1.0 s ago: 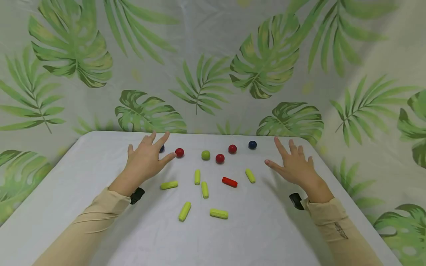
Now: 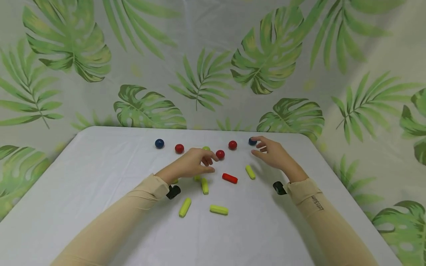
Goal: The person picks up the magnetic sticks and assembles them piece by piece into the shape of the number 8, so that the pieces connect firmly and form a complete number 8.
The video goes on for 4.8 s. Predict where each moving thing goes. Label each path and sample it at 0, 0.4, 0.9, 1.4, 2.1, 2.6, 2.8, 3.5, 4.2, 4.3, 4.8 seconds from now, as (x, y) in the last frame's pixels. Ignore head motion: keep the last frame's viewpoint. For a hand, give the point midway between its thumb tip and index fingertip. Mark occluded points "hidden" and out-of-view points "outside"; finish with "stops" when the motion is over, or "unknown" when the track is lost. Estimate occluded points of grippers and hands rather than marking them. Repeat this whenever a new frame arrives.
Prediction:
red magnetic stick: (230, 178) (230, 178) (230, 178) (230, 178) (230, 178) (230, 178) (229, 176) (221, 170) stops
red magnetic ball: (232, 146) (232, 146) (232, 146) (232, 146) (232, 145) (233, 145) (233, 145) (234, 149) (237, 161) (237, 163) (235, 167)
left hand: (219, 166) (225, 169) (228, 174) (228, 176) (228, 177) (228, 177) (228, 176) (219, 171) stops
right hand: (253, 145) (248, 145) (242, 144) (238, 144) (236, 143) (235, 143) (234, 144) (235, 149) (237, 162) (238, 164) (237, 168)

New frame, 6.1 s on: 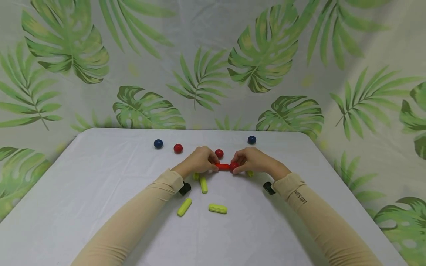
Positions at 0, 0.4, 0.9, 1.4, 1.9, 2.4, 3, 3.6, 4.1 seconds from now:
red magnetic ball: (219, 154) (219, 154) (219, 154) (219, 154) (219, 154) (220, 154) (213, 152) (208, 161) (209, 166)
left hand: (221, 167) (221, 161) (223, 148) (224, 152) (224, 153) (224, 154) (218, 153) (213, 162) (214, 166)

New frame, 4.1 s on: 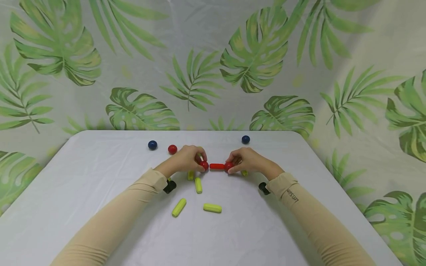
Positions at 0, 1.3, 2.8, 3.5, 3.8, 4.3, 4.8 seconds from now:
right hand: (231, 169) (230, 168) (208, 182) (200, 185) (199, 185) (203, 186) (210, 182)

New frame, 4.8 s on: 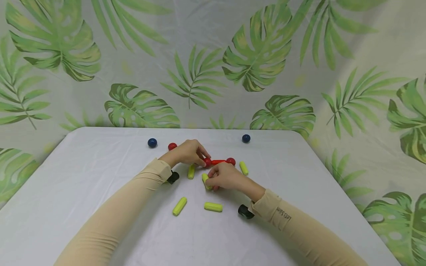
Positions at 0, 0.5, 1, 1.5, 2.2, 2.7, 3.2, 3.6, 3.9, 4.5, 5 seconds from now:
right hand: (211, 182) (213, 177) (212, 175) (212, 175) (212, 175) (224, 162) (242, 144) (247, 137) stops

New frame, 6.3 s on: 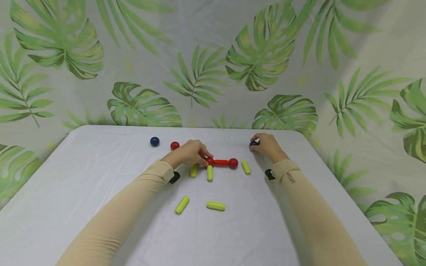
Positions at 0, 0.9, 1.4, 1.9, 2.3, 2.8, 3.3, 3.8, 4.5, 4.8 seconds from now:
dark blue magnetic ball: (254, 145) (252, 147) (252, 151) (247, 158) (238, 165) (224, 175) (214, 181) (212, 182) stops
right hand: (253, 144) (252, 146) (252, 150) (247, 157) (238, 165) (225, 176) (216, 181) stops

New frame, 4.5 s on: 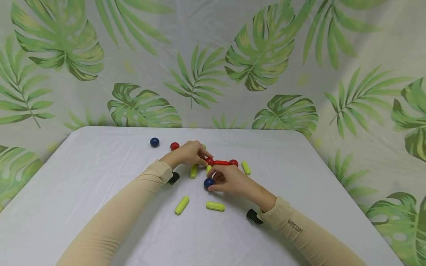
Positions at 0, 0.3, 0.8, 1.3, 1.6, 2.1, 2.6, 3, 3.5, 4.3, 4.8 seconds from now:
yellow-green magnetic stick: (216, 206) (216, 206) (216, 206) (216, 206) (215, 206) (216, 206) (221, 201) (228, 192) (226, 186) stops
left hand: (213, 161) (213, 161) (214, 160) (214, 178) (214, 181) stops
right hand: (212, 183) (215, 183) (222, 194) (222, 207) (222, 208) (222, 208) (227, 202) (234, 194) (231, 188) stops

